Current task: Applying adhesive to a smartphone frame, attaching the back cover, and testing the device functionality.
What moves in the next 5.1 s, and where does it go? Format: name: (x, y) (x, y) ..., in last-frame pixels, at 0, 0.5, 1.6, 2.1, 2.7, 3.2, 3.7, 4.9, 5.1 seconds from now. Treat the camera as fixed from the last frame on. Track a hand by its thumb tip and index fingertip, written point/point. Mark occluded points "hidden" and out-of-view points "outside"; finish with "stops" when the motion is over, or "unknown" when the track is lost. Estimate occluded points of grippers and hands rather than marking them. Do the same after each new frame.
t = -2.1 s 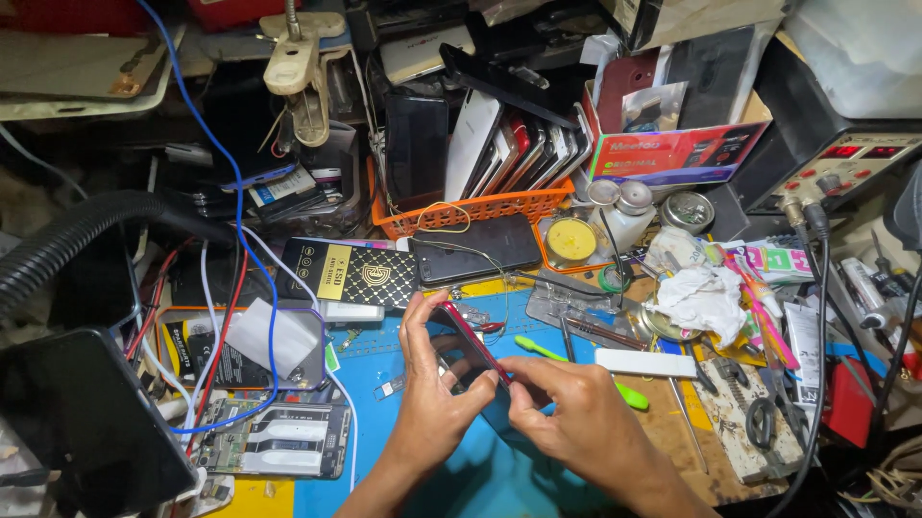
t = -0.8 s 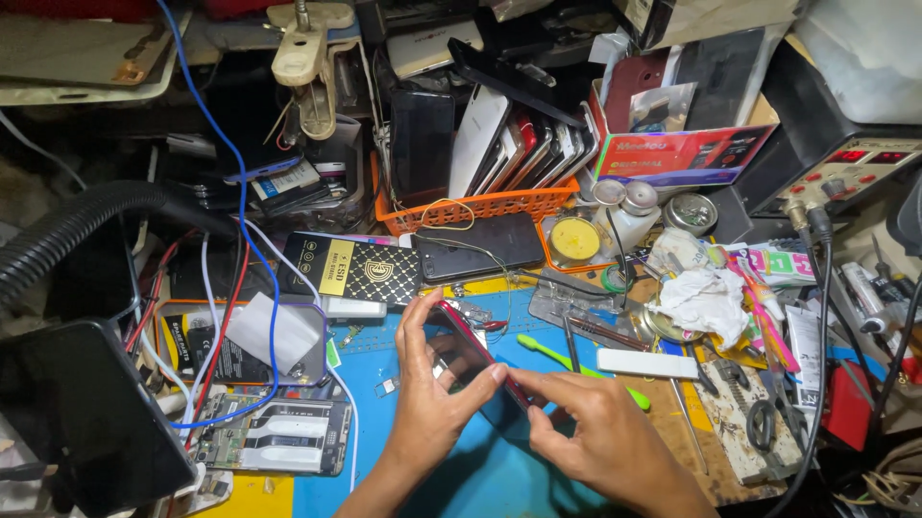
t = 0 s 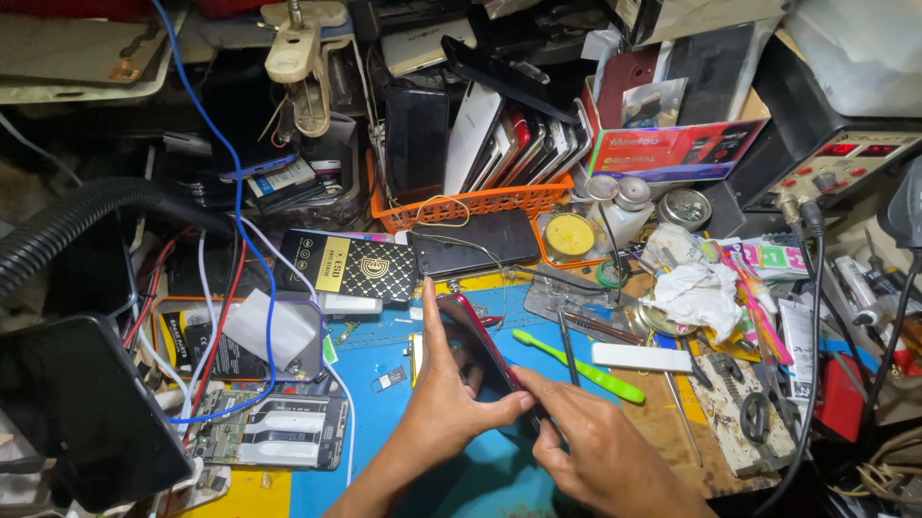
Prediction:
red smartphone: (487, 360) (486, 360) (482, 362) (478, 364) (484, 357) (474, 354) (476, 359) (462, 350) (452, 346)
left hand: (528, 396)/(427, 282) (517, 386)/(430, 280) (531, 400)/(435, 292) (513, 391)/(435, 287) (508, 382)/(443, 292) (517, 380)/(419, 285) (520, 389)/(425, 288) (492, 371)/(404, 271) (484, 370)/(394, 270)
right hand: (545, 426)/(518, 368) (539, 423)/(510, 370) (535, 403)/(520, 389) (531, 427)/(519, 377) (505, 432)/(509, 370) (515, 406)/(513, 375) (539, 417)/(514, 370) (614, 381)/(593, 354) (693, 381)/(684, 364)

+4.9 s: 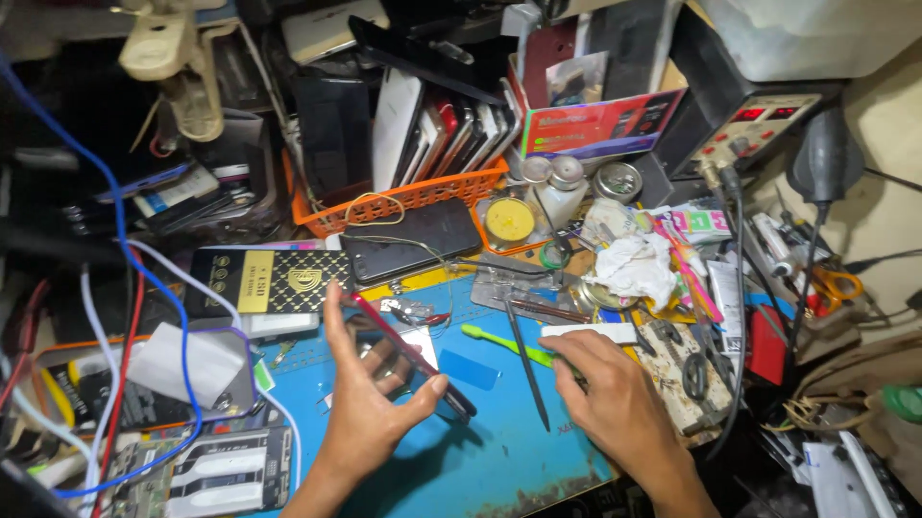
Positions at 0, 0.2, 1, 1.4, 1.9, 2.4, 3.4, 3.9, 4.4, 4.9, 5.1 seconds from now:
flat white strip: (594, 332) (588, 336) (579, 353) (587, 366) stops
black plastic spudger stick: (527, 366) (527, 366) (527, 366) (463, 352) (470, 445) stops
thin metal blade tool: (632, 392) (632, 392) (608, 382) (493, 394) (481, 394) (470, 394) (472, 390) (475, 391) (438, 374) (430, 369) (431, 367)
left hand: (441, 378)/(335, 282) (433, 378)/(324, 283) (432, 374)/(331, 284) (436, 379)/(337, 284) (433, 380)/(335, 285) (437, 390)/(340, 287) (438, 392)/(344, 285) (443, 391)/(342, 287) (446, 384)/(347, 282) (441, 375)/(351, 274) (439, 374)/(351, 272)
right hand: (566, 366)/(544, 342) (640, 355)/(630, 338) (617, 400)/(605, 367) (483, 393)/(468, 375) (516, 363)/(483, 336) (457, 393)/(453, 383) (449, 391)/(432, 375) (452, 388)/(435, 376) (449, 385)/(442, 367) (444, 373)/(432, 359) (443, 367)/(430, 357)

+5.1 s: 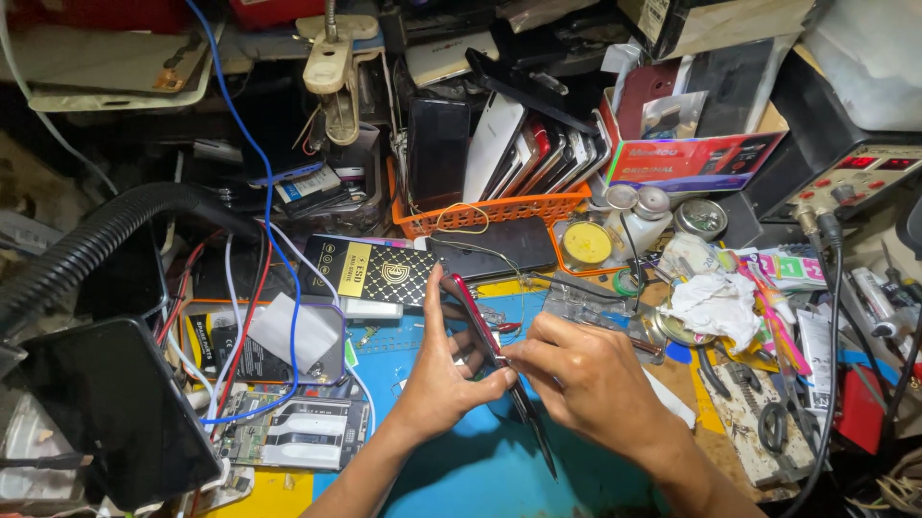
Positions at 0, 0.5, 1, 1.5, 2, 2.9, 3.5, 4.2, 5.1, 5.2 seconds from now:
red smartphone: (484, 345) (484, 345) (486, 348) (484, 344) (481, 343) (481, 349) (484, 353) (487, 349) (507, 366) (504, 366)
thin metal blade tool: (507, 360) (510, 357) (509, 358) (505, 354) (504, 350) (653, 385) stops
left hand: (510, 371)/(439, 268) (511, 369)/(439, 267) (513, 374)/(442, 269) (510, 373)/(440, 268) (507, 368)/(435, 268) (512, 372)/(436, 272) (500, 361)/(421, 278) (493, 354)/(441, 291) (506, 363)/(494, 352) (506, 362)/(493, 353)
right hand: (516, 365)/(504, 353) (517, 368)/(508, 353) (518, 366)/(508, 356) (513, 364)/(512, 364) (513, 358)/(500, 356) (514, 404)/(520, 348) (505, 404)/(511, 360) (519, 379)/(513, 354) (529, 378)/(527, 364) (526, 378)/(529, 368)

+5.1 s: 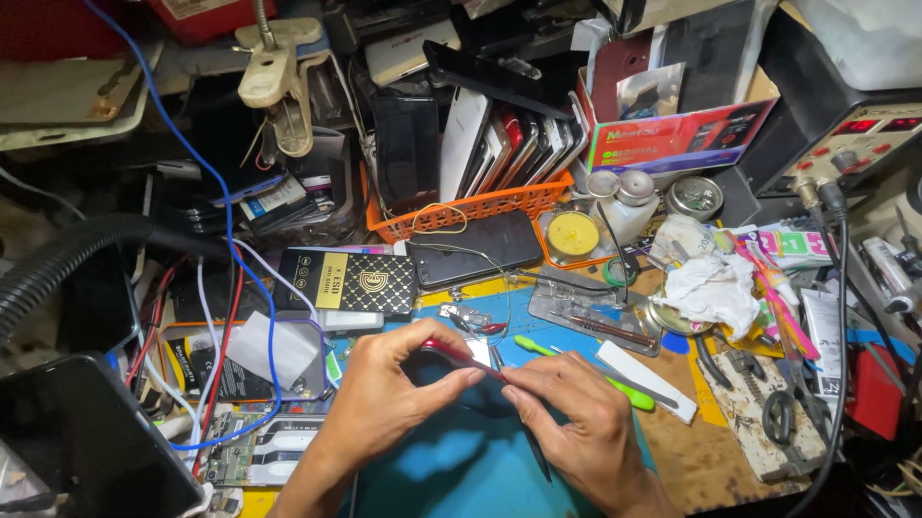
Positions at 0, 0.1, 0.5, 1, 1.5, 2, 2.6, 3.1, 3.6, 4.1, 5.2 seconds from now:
red smartphone: (483, 377) (480, 377) (478, 378) (470, 392) (473, 375) (472, 401) (451, 400) (440, 401) (435, 397) (432, 395) (471, 377)
left hand: (482, 374)/(468, 363) (481, 374)/(467, 364) (472, 373)/(460, 356) (457, 408)/(456, 372) (479, 406)/(467, 390) (476, 402)/(479, 378) (438, 393)/(443, 363) (441, 386)/(447, 372) (422, 383)/(412, 365) (395, 379)/(387, 361) (443, 404)/(446, 391)
right hand: (506, 388)/(503, 374) (503, 389)/(506, 378) (506, 399)/(507, 366) (509, 398)/(503, 376) (511, 399)/(510, 363) (505, 408)/(504, 365) (479, 400)/(479, 379) (456, 394)/(457, 381) (465, 400)/(462, 384) (492, 408)/(489, 390) (582, 321)/(557, 326)

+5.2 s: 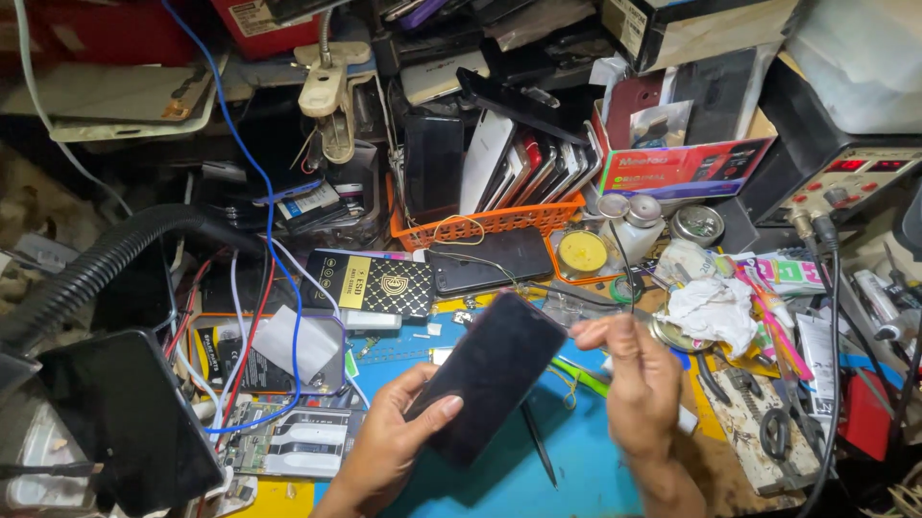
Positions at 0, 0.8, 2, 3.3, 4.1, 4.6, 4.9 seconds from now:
red smartphone: (486, 378) (472, 388) (465, 410) (475, 399) (469, 388) (465, 375) (472, 376)
tiny white sliver: hidden hidden hidden (503, 357) (488, 386) (499, 382) (518, 372)
left hand: (459, 403)/(461, 392) (475, 332)/(524, 376) (493, 344)/(505, 433) (483, 347)/(495, 383) (486, 355)/(465, 322) (487, 354)/(446, 311) (493, 359)/(455, 314)
right hand: (594, 328)/(569, 334) (502, 381)/(491, 360) (483, 392)/(467, 372) (515, 368)/(504, 357) (495, 392)/(494, 389) (502, 390)/(516, 392) (513, 384)/(533, 398)

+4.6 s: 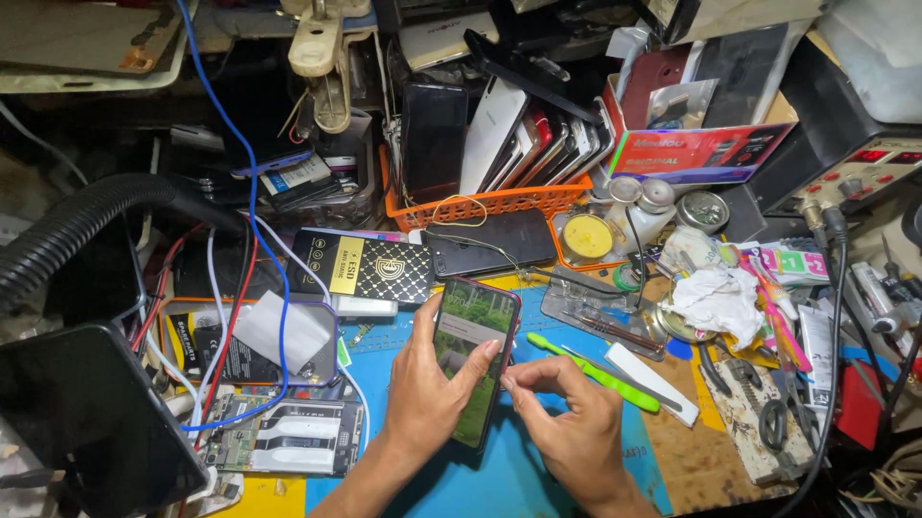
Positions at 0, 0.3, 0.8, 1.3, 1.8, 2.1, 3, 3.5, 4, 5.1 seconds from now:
tiny white sliver: (506, 374) (526, 364) (562, 346) (536, 358) (515, 354) (516, 357) (514, 349) (513, 357) (514, 363) (524, 353)
left hand: (493, 345)/(447, 297) (499, 349)/(457, 300) (493, 345)/(468, 310) (489, 341)/(475, 308) (505, 355)/(472, 305) (505, 356)/(477, 308) (497, 352)/(456, 302) (492, 348)/(454, 304) (495, 350)/(449, 301) (524, 387)/(456, 281)
right hand: (508, 382)/(523, 385) (519, 375)/(542, 392) (573, 345)/(561, 336) (545, 364)/(545, 364) (522, 368)/(516, 348) (525, 362)/(517, 351) (520, 359)/(519, 350) (537, 365)/(534, 361) (523, 360)/(527, 355) (526, 357)/(524, 352)

